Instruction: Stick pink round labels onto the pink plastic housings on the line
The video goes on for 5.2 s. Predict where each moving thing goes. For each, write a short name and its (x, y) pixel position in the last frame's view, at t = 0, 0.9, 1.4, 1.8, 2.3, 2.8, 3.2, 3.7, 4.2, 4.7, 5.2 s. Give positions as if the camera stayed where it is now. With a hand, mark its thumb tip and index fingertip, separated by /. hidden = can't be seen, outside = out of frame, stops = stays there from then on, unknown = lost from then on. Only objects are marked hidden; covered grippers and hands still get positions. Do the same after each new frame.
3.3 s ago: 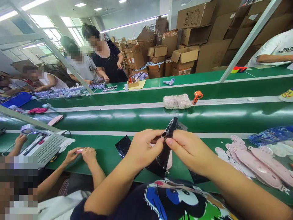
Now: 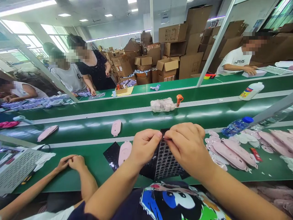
black sheet of round stickers: (166, 158) (158, 162) (163, 124) (185, 142) (186, 146) (184, 146) (185, 145) (185, 144) (181, 143) (182, 143) (184, 144)
left hand: (161, 133)/(164, 140) (160, 129)/(162, 135) (153, 119)/(154, 111) (198, 161)/(201, 158) (201, 163)/(204, 160) (199, 163)/(200, 160) (197, 162)/(199, 160) (198, 159)/(199, 155) (196, 142)/(192, 136) (193, 140)/(193, 137) (191, 138)/(188, 134)
right hand: (168, 136)/(166, 139) (168, 146)/(164, 141) (196, 135)/(196, 124) (200, 149)/(197, 153) (202, 160)/(202, 162) (203, 160)/(202, 161) (203, 160)/(202, 161) (202, 158)/(202, 159) (199, 154)/(199, 155) (197, 152)/(198, 154) (202, 149)/(206, 153)

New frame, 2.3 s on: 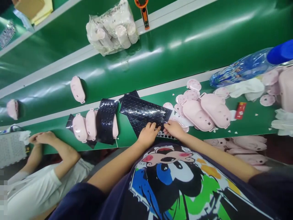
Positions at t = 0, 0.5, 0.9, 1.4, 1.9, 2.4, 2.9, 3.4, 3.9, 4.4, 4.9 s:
black sheet of round stickers: (146, 112) (143, 113) (144, 112) (144, 111) (139, 110) (139, 111) (141, 112) (135, 113) (138, 112) stops
left hand: (155, 132)/(161, 127) (153, 132)/(157, 127) (152, 131)/(157, 126) (154, 128)/(159, 121) (159, 105)/(158, 96) (155, 104)/(158, 98) (153, 102)/(152, 94) (150, 102)/(153, 95) (140, 117)/(138, 108) stops
right hand: (160, 126)/(161, 126) (159, 128)/(161, 127) (158, 128)/(160, 127) (160, 125)/(161, 124) (157, 122)/(159, 121) (153, 122)/(156, 122) (162, 115)/(167, 118) (149, 117)/(151, 120) (150, 114)/(151, 115) (151, 110)/(153, 109) (147, 113)/(148, 111)

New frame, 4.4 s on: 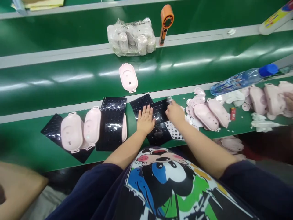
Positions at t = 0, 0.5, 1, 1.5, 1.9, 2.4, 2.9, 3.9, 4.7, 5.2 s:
black sheet of round stickers: (156, 113) (154, 112) (166, 109) (158, 109) (159, 111) (152, 115) (152, 116) (155, 119) (145, 122) (147, 120)
left hand: (155, 119)/(152, 108) (155, 119)/(152, 108) (156, 116)/(154, 106) (169, 97)/(170, 90) (175, 102)/(174, 105) (161, 104)/(162, 105) (165, 107)/(165, 108) (142, 115)/(142, 117) (114, 124)/(113, 128) (117, 122)/(115, 125)
right hand: (168, 109)/(168, 109) (164, 113)/(163, 111) (184, 104)/(184, 107) (175, 106)/(175, 109) (178, 107)/(177, 109) (165, 113)/(165, 101) (169, 99)/(163, 91) (162, 106)/(158, 98) (161, 107)/(157, 99) (165, 103)/(160, 97)

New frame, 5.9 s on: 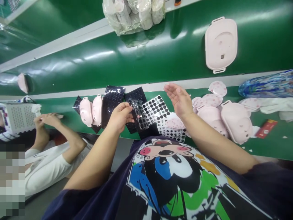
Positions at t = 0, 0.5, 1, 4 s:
black sheet of round stickers: (150, 112) (149, 111) (156, 109) (146, 110)
left hand: (132, 108)/(129, 107) (135, 110)/(132, 109) (143, 111)/(143, 107) (134, 120)/(133, 112)
right hand: (179, 87)/(168, 83) (182, 103)/(174, 102) (174, 104)/(171, 101) unknown

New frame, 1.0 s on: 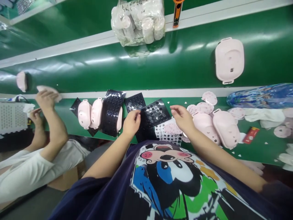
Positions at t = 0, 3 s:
black sheet of round stickers: (155, 114) (145, 115)
left hand: (142, 115)/(143, 112) (134, 124)/(133, 116)

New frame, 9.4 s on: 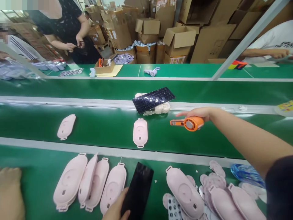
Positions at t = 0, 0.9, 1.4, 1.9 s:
black sheet of round stickers: (138, 191) (148, 190) stops
orange handheld fan: (189, 123) (195, 140) (184, 107) (180, 104)
left hand: (124, 212)/(128, 189) (131, 206)/(140, 186) unknown
right hand: (186, 120)/(179, 118) (190, 130)/(172, 137) (184, 107)/(187, 101) (179, 109)/(181, 102)

